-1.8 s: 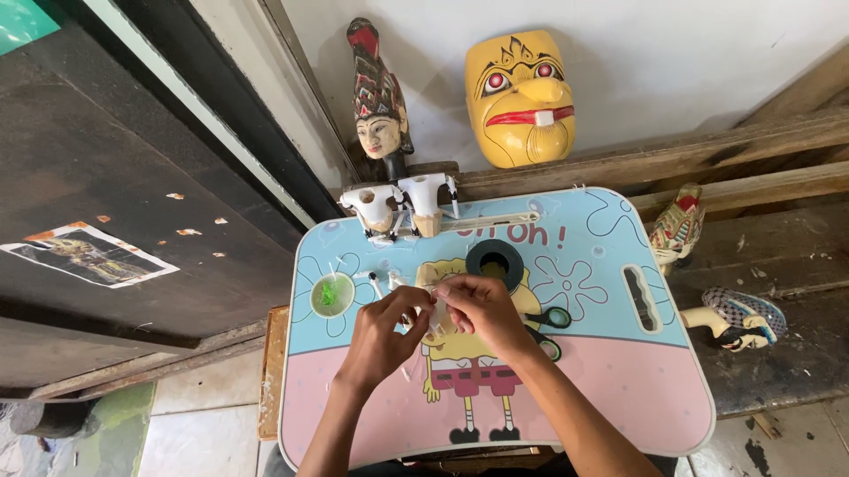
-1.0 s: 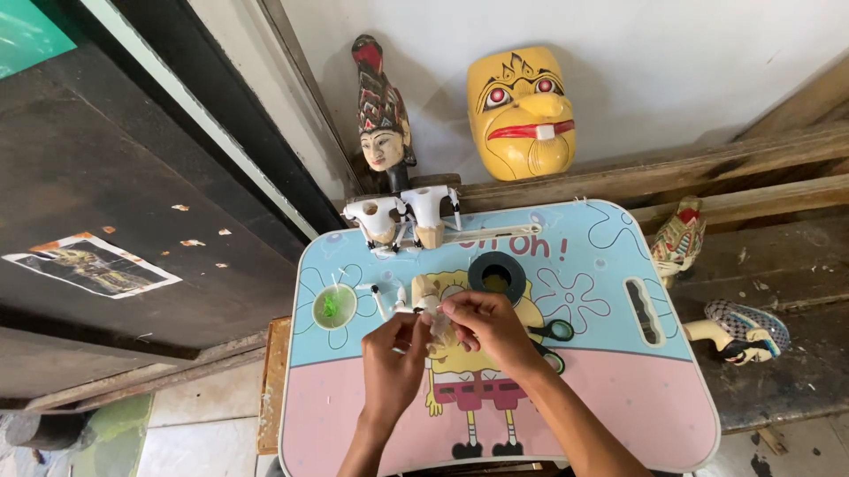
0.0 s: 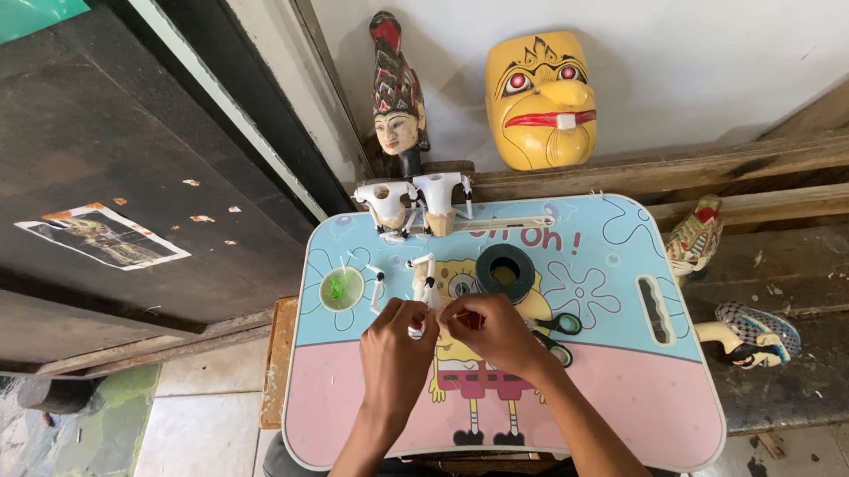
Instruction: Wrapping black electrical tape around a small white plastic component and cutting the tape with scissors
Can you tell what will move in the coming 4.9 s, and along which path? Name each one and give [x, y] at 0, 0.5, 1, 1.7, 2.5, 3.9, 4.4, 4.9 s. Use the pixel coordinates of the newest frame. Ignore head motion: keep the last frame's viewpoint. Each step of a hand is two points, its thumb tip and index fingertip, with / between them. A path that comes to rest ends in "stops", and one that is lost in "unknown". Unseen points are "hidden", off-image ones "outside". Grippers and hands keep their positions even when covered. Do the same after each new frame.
right hand: [440, 323]/[440, 330] [439, 313]/[435, 307] [434, 311]/[433, 306] [447, 306]/[445, 300] [435, 310]/[431, 304] [431, 310]/[433, 307] [430, 308]/[431, 306] [438, 311]/[431, 308]

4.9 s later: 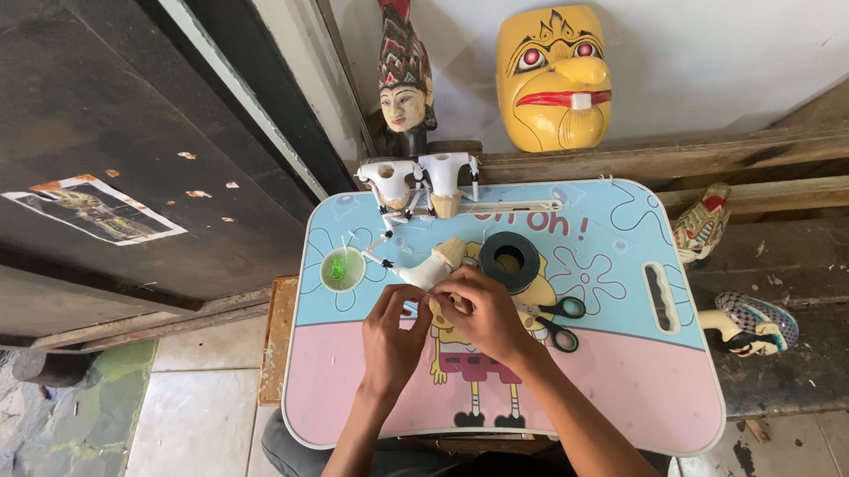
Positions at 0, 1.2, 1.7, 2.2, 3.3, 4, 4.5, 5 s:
small white wooden puppet torso with strung arms: [435, 265] [433, 254] [436, 251] [432, 250] [425, 249] stops
left hand: [422, 300]/[425, 300] [426, 293]/[419, 274] [421, 279]/[426, 281] [417, 278]/[419, 279] [424, 281]/[426, 281] stops
right hand: [441, 296]/[434, 292] [441, 286]/[439, 282] [442, 290]/[436, 284] [449, 289]/[441, 284] [517, 298]/[511, 278] [569, 339]/[561, 304] [557, 340]/[552, 309] [567, 337]/[554, 311]

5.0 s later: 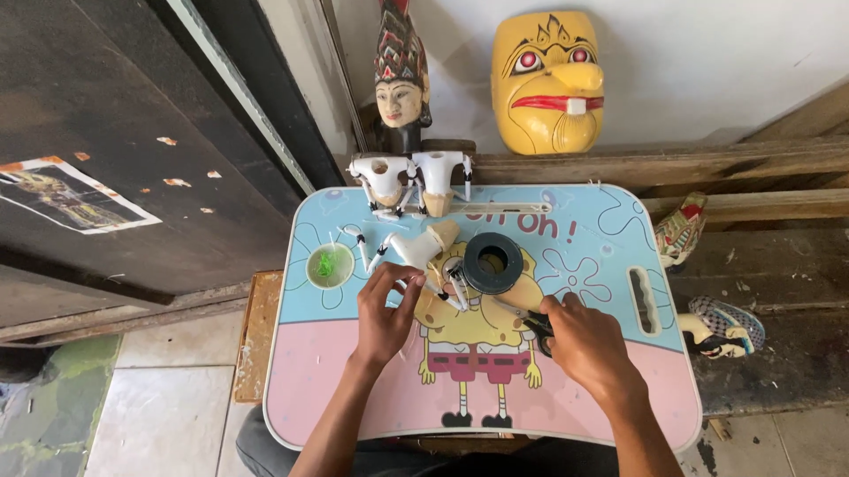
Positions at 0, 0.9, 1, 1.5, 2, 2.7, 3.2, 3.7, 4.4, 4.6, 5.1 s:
scissors with black and green handles: [531, 319] [467, 338] [464, 333] [460, 331] [441, 327] [437, 319] [439, 320] [450, 311] [491, 326] [508, 326] [508, 326]
right hand: [558, 337]/[546, 311] [469, 364]/[461, 348] [463, 358]/[457, 347] [459, 359]/[452, 350] [444, 360]/[445, 360] [442, 355]/[438, 352] [452, 361]/[450, 353] [456, 348]/[463, 348] [509, 362]/[509, 336] [500, 328]/[496, 325] [438, 284]/[433, 275]

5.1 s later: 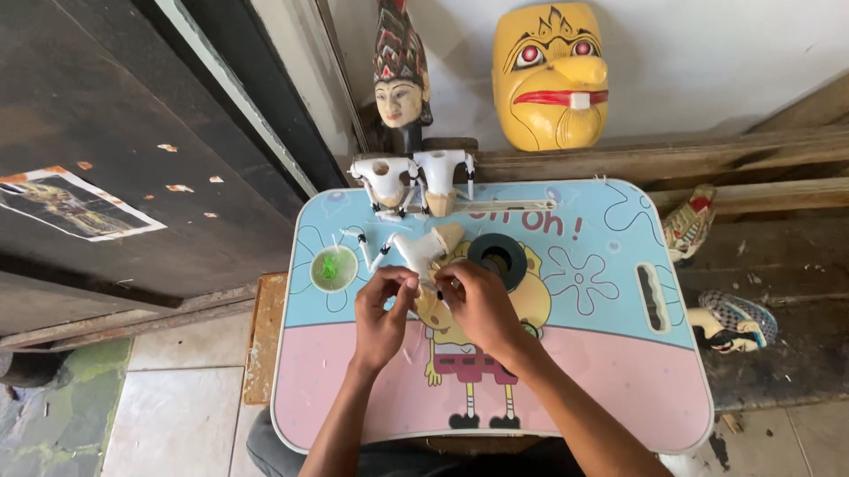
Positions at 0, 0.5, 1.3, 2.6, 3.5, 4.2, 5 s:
scissors with black and green handles: [527, 331] [527, 331] [508, 340] [447, 318] [506, 333] [530, 333] [530, 333]
right hand: [441, 285]/[435, 277] [432, 289]/[438, 281] [512, 354]/[517, 326] [470, 313]/[439, 332] [525, 357]/[521, 324] [441, 292]/[433, 274] [428, 293]/[427, 295]

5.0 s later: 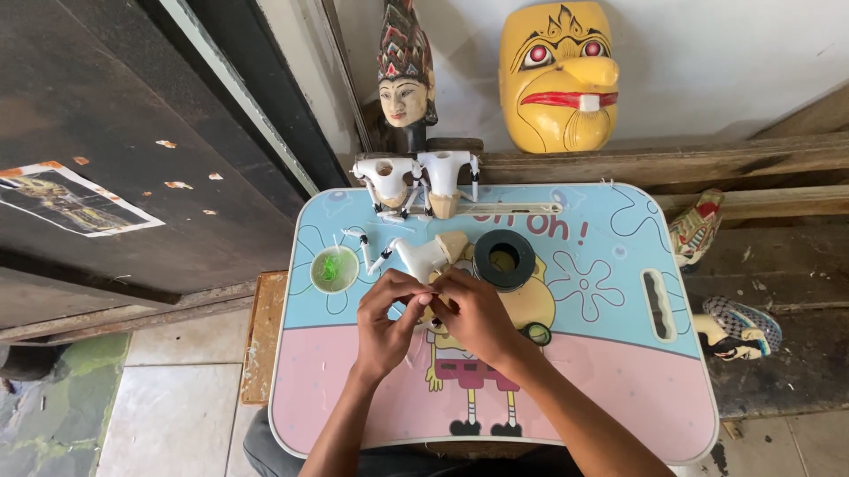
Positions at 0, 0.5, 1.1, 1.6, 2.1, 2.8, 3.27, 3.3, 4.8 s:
small white wooden puppet torso with strung arms: [431, 254] [431, 249] [432, 255] [434, 254] [435, 258] [438, 258] [454, 255] stops
left hand: [429, 292]/[430, 286] [428, 300]/[432, 273] [429, 291]/[435, 280] [434, 285]/[439, 284] [432, 277]/[430, 304] [427, 294]/[421, 294] [436, 275]/[442, 275] [438, 274]/[445, 274] [447, 282]/[450, 287]
right hand: [430, 297]/[429, 299] [439, 293]/[432, 287] [491, 258]/[506, 224] [444, 292]/[439, 292] [434, 306]/[424, 302] [444, 290]/[440, 284] [454, 277]/[456, 271] [455, 276]/[457, 271] [459, 281]/[451, 274]

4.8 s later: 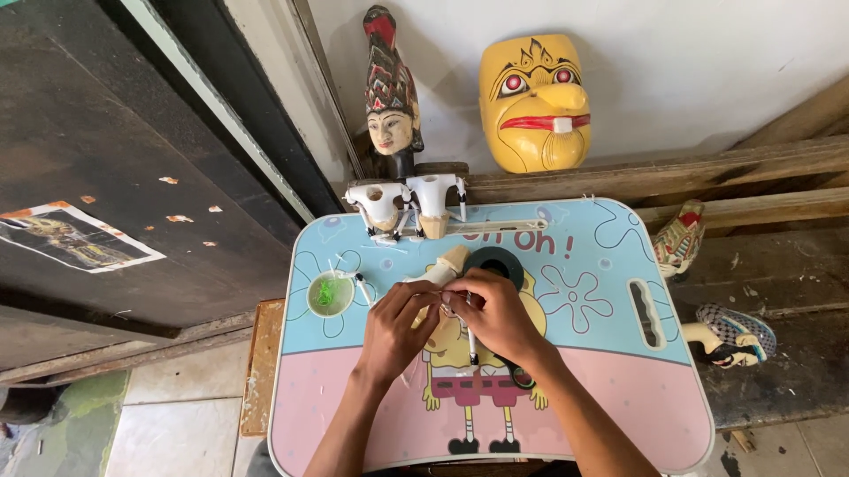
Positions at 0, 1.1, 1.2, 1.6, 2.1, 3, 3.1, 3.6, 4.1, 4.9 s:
left hand: [437, 298]/[439, 302] [428, 295]/[433, 295] [428, 295]/[433, 295] [432, 296]/[433, 292] [432, 296]/[435, 296] [429, 296]/[430, 293] [429, 295]/[430, 294] [428, 293]/[431, 293] [422, 289]/[429, 290] [429, 294]/[432, 293]

